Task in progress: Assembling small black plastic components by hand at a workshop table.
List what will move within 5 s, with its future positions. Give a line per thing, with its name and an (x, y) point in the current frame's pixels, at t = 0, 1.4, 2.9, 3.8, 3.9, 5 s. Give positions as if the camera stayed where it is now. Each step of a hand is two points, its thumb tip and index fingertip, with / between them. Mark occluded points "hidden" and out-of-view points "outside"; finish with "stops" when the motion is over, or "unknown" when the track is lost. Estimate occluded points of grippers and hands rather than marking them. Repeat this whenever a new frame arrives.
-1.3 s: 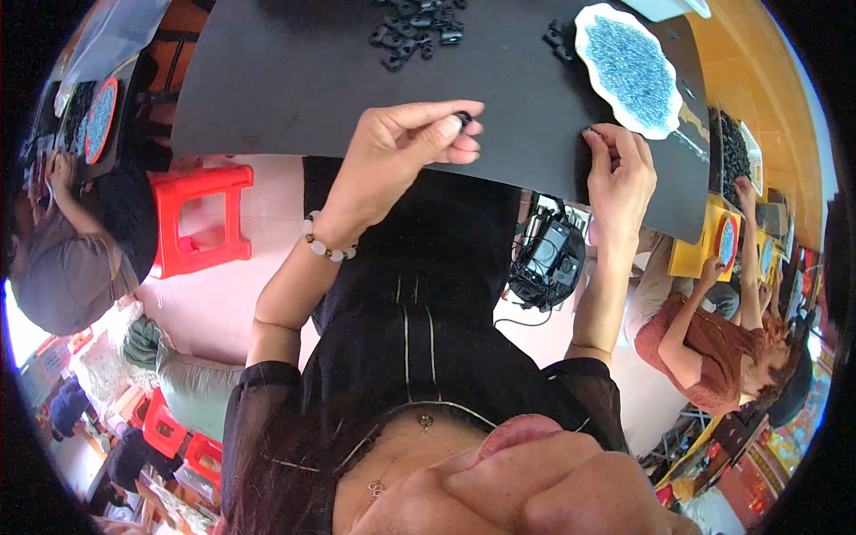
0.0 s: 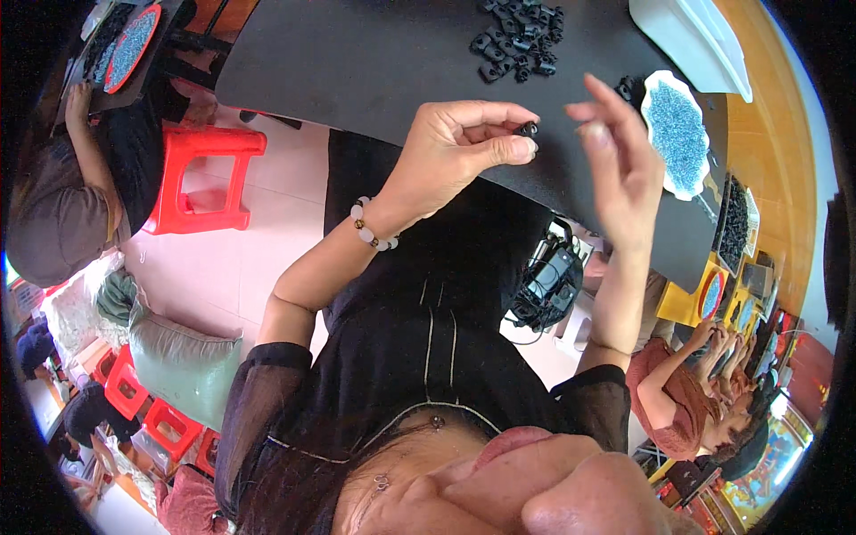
small black plastic plunger: (528, 130) (527, 131) (538, 183) (559, 171) (555, 168) (717, 20)
small black plastic housing: hidden (571, 130) (544, 184) (566, 174) (564, 172) (722, 25)
left hand: (525, 149)/(530, 125) (526, 145)/(535, 121) (520, 177)/(545, 164) (559, 183)/(568, 156) (557, 180)/(566, 152) (506, 110)/(522, 103)
right hand: (588, 128)/(585, 89) (577, 130)/(572, 114) (541, 186)/(554, 186) (582, 179)/(551, 156) (585, 177)/(554, 153) (723, 40)/(722, 32)

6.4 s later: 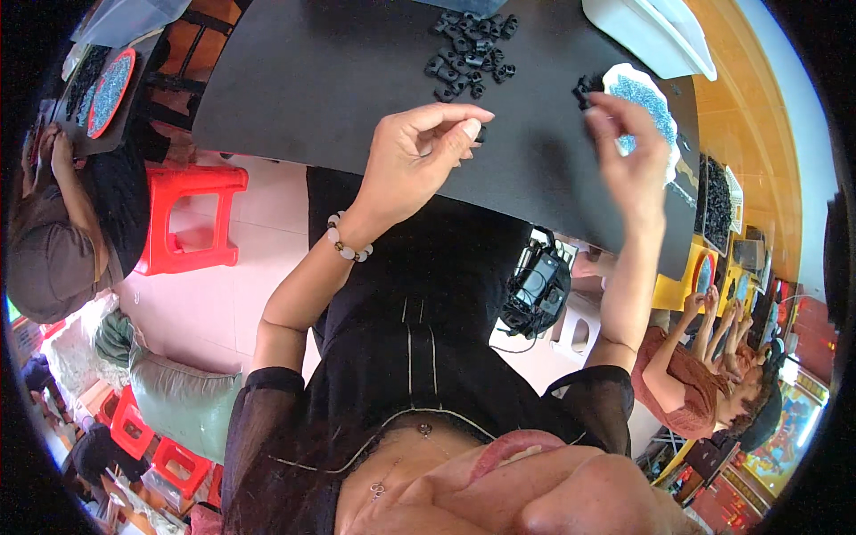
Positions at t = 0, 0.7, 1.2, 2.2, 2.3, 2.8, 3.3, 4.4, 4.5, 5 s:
small black plastic plunger: (479, 134) (478, 135) (480, 132) (456, 128) (458, 128) (459, 129) (477, 149) (490, 177) (488, 171) (500, 175)
small black plastic housing: hidden hidden (504, 72) (504, 72) (504, 72) (495, 94) (498, 157) (500, 177) (498, 170) (508, 176)
left hand: (479, 133)/(487, 124) (474, 136)/(481, 123) (476, 138)/(484, 120) (449, 135)/(461, 121) (450, 135)/(462, 121) (451, 135)/(461, 120) (470, 156)/(477, 136) (481, 173)/(490, 161) (487, 172)/(490, 155) (493, 171)/(501, 155)
right hand: (598, 120)/(599, 103) (606, 114)/(614, 114) (667, 108)/(658, 104) (524, 88)/(519, 78) (505, 88)/(503, 77) (493, 100)/(491, 83) (502, 159)/(502, 139) (493, 180)/(503, 178) (502, 173)/(505, 168) (516, 172)/(516, 178)

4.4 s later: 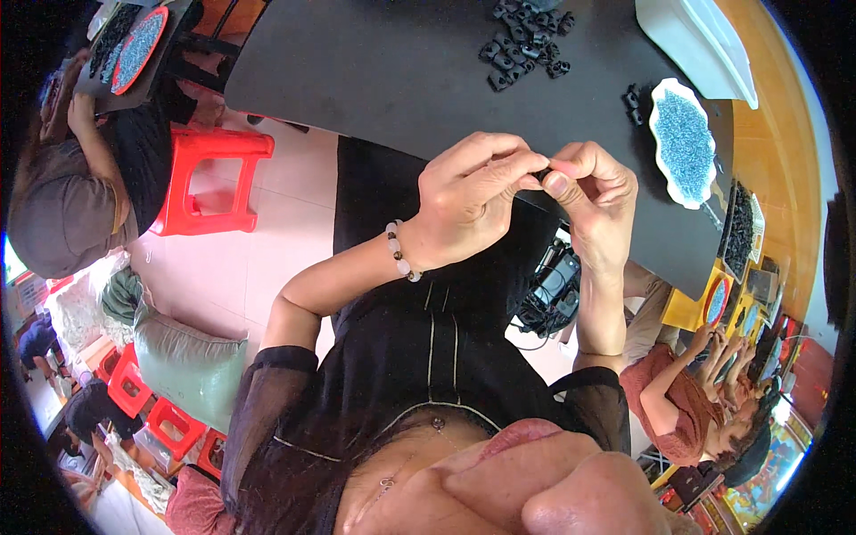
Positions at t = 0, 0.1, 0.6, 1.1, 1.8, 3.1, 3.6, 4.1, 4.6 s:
left hand: (530, 168)/(543, 157) (537, 167)/(544, 150) (544, 167)/(555, 152) (531, 125)/(544, 94) (505, 124)/(531, 120) (537, 118)/(545, 105) (533, 120)/(540, 96) stops
right hand: (542, 176)/(553, 176) (553, 171)/(555, 165) (567, 172)/(564, 177) (630, 97)/(627, 107) (569, 41)/(567, 29) (695, 135)/(696, 126) (690, 125)/(692, 121) (710, 126)/(708, 125) (713, 123)/(704, 121)

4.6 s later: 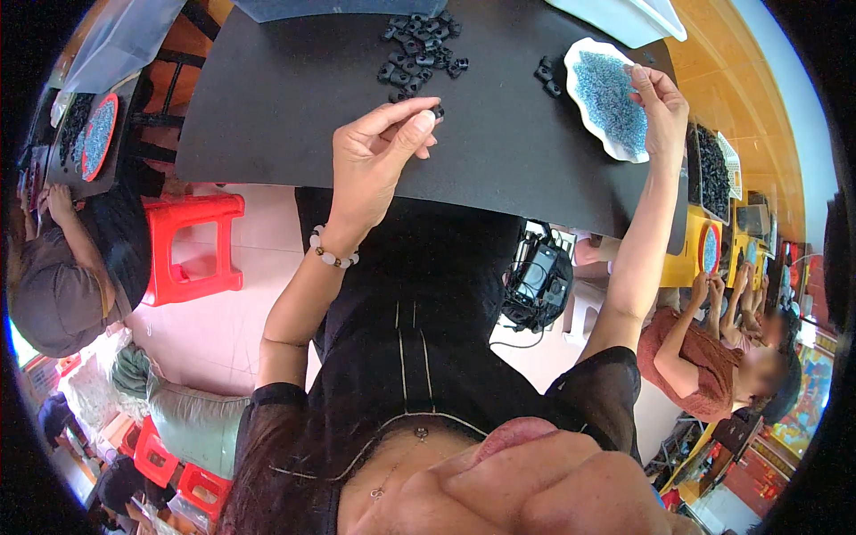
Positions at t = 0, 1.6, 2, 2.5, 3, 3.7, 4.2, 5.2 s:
small black plastic plunger: (437, 112) hidden (626, 100) (627, 99) (601, 104) (476, 137) (479, 140) (526, 148)
left hand: (427, 120)/(434, 102) (629, 95)/(613, 86) (633, 98)/(622, 103) (635, 89)/(628, 104) (611, 101)/(599, 105) (470, 145)/(476, 131) (475, 149)/(481, 135) (527, 160)/(532, 136)
right hand: (638, 68)/(630, 70) (640, 88)/(630, 90) (643, 94)/(641, 85) (645, 101)/(654, 89) (647, 103)/(649, 89) (649, 137)/(649, 131) (627, 145)/(629, 141) (595, 136)/(590, 140)

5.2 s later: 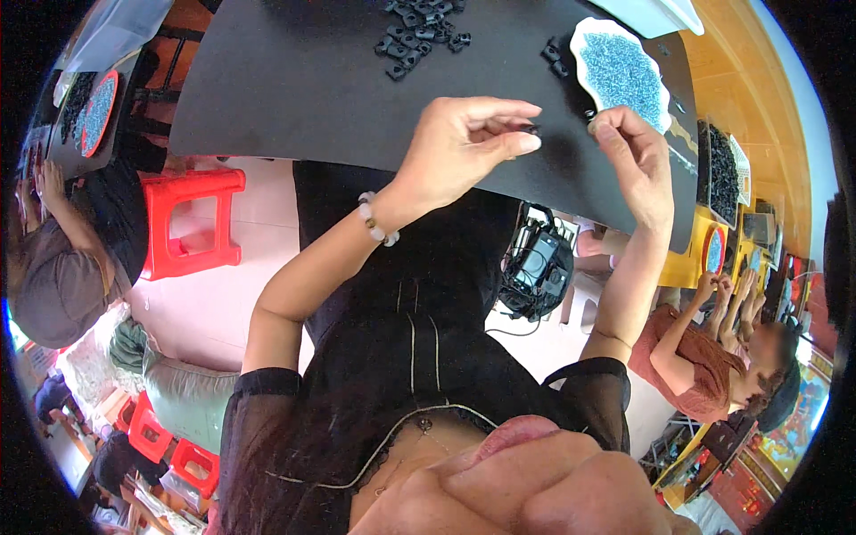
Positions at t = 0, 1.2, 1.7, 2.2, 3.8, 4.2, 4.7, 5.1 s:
small black plastic plunger: (530, 130) (463, 125) (427, 103) (437, 105) (454, 131) (456, 140) stops
small black plastic housing: (459, 41) (459, 41) (461, 38) (472, 32) (471, 133) (469, 138) (463, 140) (461, 137)
tiny bluish metal spring: (588, 115) (472, 127) (432, 104) (441, 105) hidden hidden hidden hidden
left hand: (530, 142)/(536, 117) (466, 137)/(474, 117) (419, 115)/(431, 95) (430, 118)/(439, 94) (452, 143)/(456, 115) (457, 147)/(460, 126) (447, 136)/(455, 122) (439, 135)/(453, 121)
right hand: (604, 123)/(598, 127) (476, 131)/(492, 123) (470, 34)/(471, 24) (475, 25)/(469, 25) (483, 123)/(484, 131) (478, 131)/(484, 142) (467, 131)/(477, 146) (461, 129)/(472, 142)

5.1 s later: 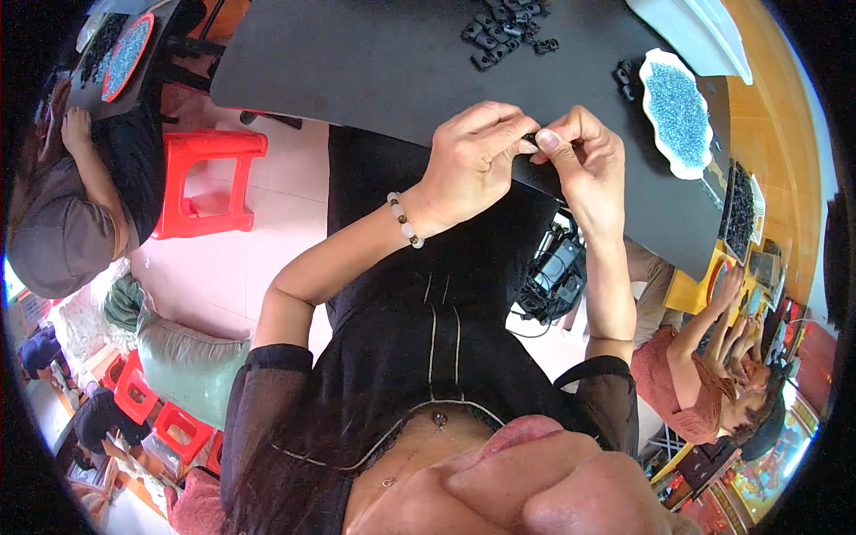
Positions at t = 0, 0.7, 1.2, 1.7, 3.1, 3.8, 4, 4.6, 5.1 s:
small black plastic plunger: (528, 138) (553, 164) (560, 168) (545, 167) hidden hidden hidden hidden hidden
small black plastic housing: (536, 139) (570, 169) (572, 170) (560, 166) hidden hidden hidden hidden hidden
small black plastic plunger: hidden hidden hidden hidden hidden (583, 95) (553, 103) (549, 112) (534, 106)
left hand: (515, 133)/(534, 122) (553, 172)/(562, 148) (552, 182)/(563, 153) (542, 183)/(557, 154) (541, 126)/(544, 120) (546, 118)/(546, 97) (545, 119)/(546, 95) (538, 120)/(548, 106) (532, 117)/(541, 102)
right hand: (538, 131)/(546, 145) (596, 158)/(548, 140) (594, 161)/(553, 145) (590, 147)/(546, 147) (648, 87)/(645, 64) (604, 98)/(598, 85) (577, 105)/(570, 91) (572, 118)/(568, 91) (713, 94)/(701, 97)

